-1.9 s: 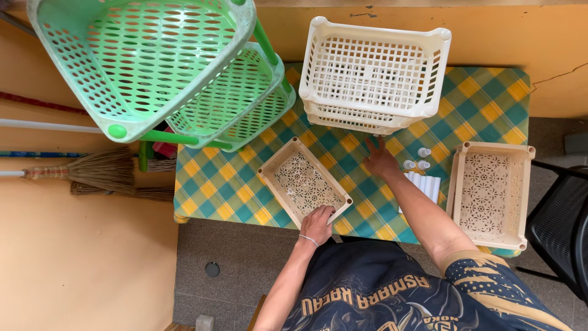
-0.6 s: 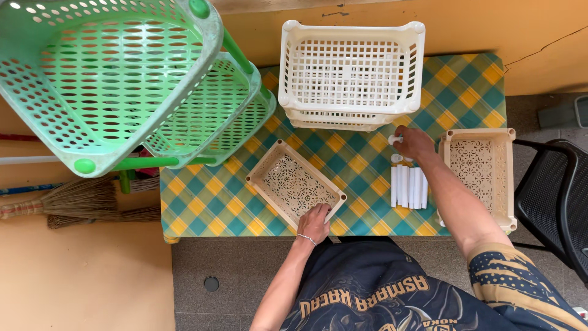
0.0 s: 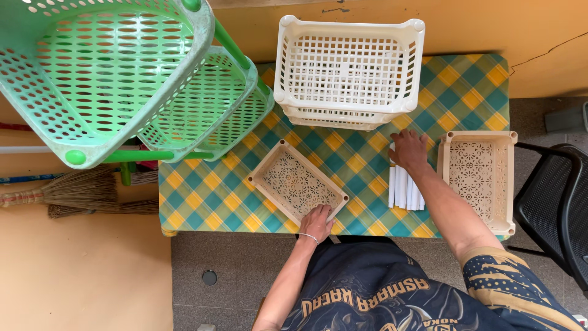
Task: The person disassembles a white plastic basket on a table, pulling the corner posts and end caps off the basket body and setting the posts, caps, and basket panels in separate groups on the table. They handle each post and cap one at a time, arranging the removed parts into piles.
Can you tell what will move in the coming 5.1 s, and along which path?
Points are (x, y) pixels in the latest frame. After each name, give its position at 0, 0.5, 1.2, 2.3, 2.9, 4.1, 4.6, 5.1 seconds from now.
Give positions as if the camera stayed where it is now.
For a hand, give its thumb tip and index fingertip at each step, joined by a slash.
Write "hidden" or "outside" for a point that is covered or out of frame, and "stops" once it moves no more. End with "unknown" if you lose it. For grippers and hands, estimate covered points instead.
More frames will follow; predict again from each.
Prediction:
beige floral-pattern tray: (299, 185) (296, 185) (305, 177) (400, 163) (473, 169) (471, 175) (470, 176) (476, 177)
left hand: (332, 220)/(330, 210) (285, 207)/(278, 212) (285, 207)/(283, 195) (363, 210)/(366, 195) (452, 219)/(447, 201) (457, 222)/(450, 203) (458, 224)/(448, 203) (404, 212)/(397, 201)
right hand: (391, 148)/(391, 136) (337, 187)/(340, 174) (324, 213)/(330, 203) (429, 220)/(436, 210) (517, 223)/(520, 213) (514, 223)/(517, 214) (516, 222)/(519, 212) (528, 212)/(536, 205)

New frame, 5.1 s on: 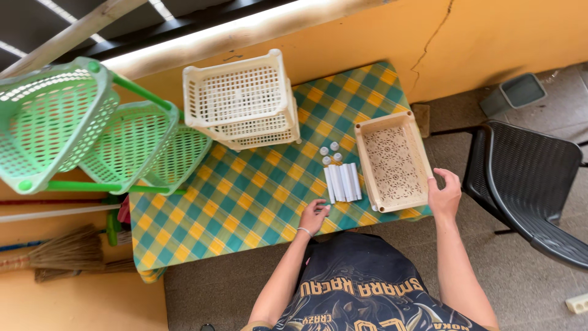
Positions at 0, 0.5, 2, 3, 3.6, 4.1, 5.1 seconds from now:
white lattice basket with capped corners: (236, 90) (236, 90) (230, 153) (226, 182) (228, 185) (225, 185) (220, 185)
white lattice basket with corner posts: (253, 124) (253, 124) (245, 181) (242, 196) (244, 194) (241, 194) hidden
left hand: (333, 203)/(329, 197) (252, 195)/(252, 192) (172, 187)/(187, 180) (179, 206)/(194, 202) (176, 209)/(192, 204) (161, 206)/(173, 206) (267, 218)/(262, 199)
right hand: (431, 177)/(436, 171) (360, 164)/(360, 159) (276, 170)/(275, 165) (258, 185)/(254, 178) (268, 187)/(262, 180) (280, 188)/(263, 183) (271, 206)/(274, 192)

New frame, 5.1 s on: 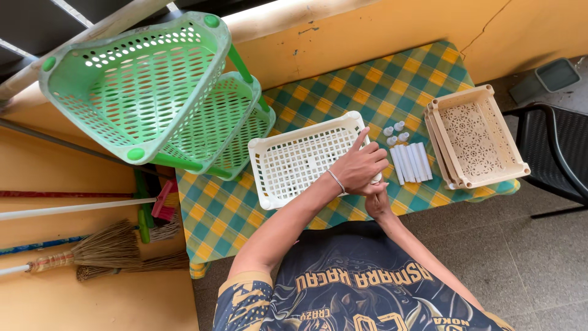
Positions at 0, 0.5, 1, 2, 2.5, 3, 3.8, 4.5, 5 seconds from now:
left hand: (385, 189)/(376, 169) (394, 186)/(382, 160) (369, 109)/(349, 112) (369, 107)/(359, 114) (373, 107)/(359, 116) (371, 107)/(359, 118) (376, 108)/(357, 117) (221, 139)/(239, 145) (250, 131)/(263, 144)
right hand: (369, 181)/(365, 168) (379, 175)/(371, 165) (370, 117)/(352, 115) (369, 111)/(351, 109) (365, 99)/(352, 99) (365, 92)/(353, 105) (370, 95)/(348, 108) (283, 121)/(294, 121) (253, 149)/(272, 146)

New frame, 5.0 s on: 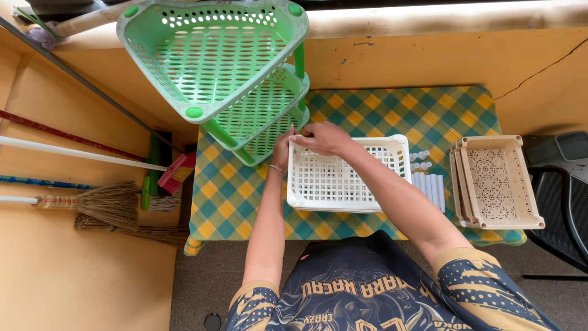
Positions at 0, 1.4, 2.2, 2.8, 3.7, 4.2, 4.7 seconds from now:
white lattice basket with capped corners: (348, 173) (349, 173) (350, 173) (347, 175) (348, 172) (349, 172) (377, 155)
left hand: (293, 124)/(300, 138) (291, 116)/(295, 134) (287, 114)/(300, 137) (286, 118)/(292, 140) (275, 142)/(281, 151) (289, 189)/(294, 185) (285, 186)/(295, 202)
right hand: (292, 140)/(308, 143) (289, 143)/(310, 144) (314, 126)/(325, 116) (399, 187)/(398, 177) (406, 181)/(395, 175) (408, 179)/(394, 173) (438, 172)/(431, 164)

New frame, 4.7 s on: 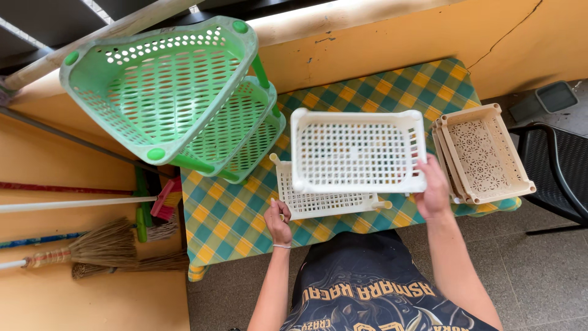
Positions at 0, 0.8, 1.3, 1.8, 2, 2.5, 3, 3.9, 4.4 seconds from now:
white lattice basket with capped corners: (358, 152) (397, 99) (387, 98) stops
left hand: (271, 201)/(285, 215) (270, 203)/(284, 215) (267, 206)/(282, 215) (265, 206)/(281, 216) (264, 206)/(282, 215) (264, 207)/(281, 215) (270, 208)/(282, 216) (282, 177)/(272, 168) (282, 174)/(274, 170)
right hand: (420, 161)/(412, 153) (442, 101)/(438, 97) (423, 95)/(422, 93) (416, 95)/(427, 89) (409, 101)/(420, 92) (384, 130)/(384, 112) (385, 140)/(382, 139) (303, 169)/(303, 161) (388, 146)/(389, 142)

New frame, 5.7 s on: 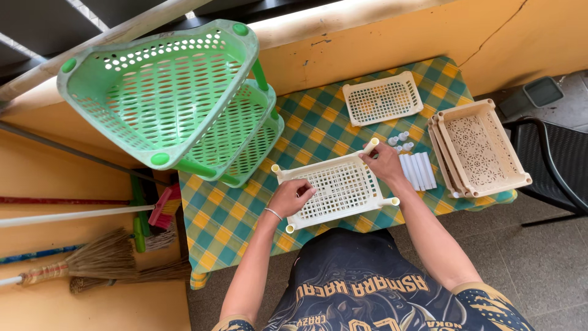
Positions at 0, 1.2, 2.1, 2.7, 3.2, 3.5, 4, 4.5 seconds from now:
cream plastic corner post: (389, 201) (389, 205) (390, 205) (391, 204) (392, 203) (413, 178) (388, 148) (358, 141)
left hand: (314, 190)/(309, 192) (380, 212)/(386, 197) (382, 211)/(386, 197) (383, 211)/(387, 196) (385, 210)/(387, 195) (387, 211)/(388, 198) (388, 203)/(387, 196) (389, 199)/(388, 193)
right hand: (361, 156)/(366, 148) (379, 208)/(382, 203) (380, 209)/(381, 204) (379, 207)/(381, 202) (384, 204)/(389, 203) (401, 183)/(402, 181) (386, 155)/(391, 154) (353, 150)/(357, 148)

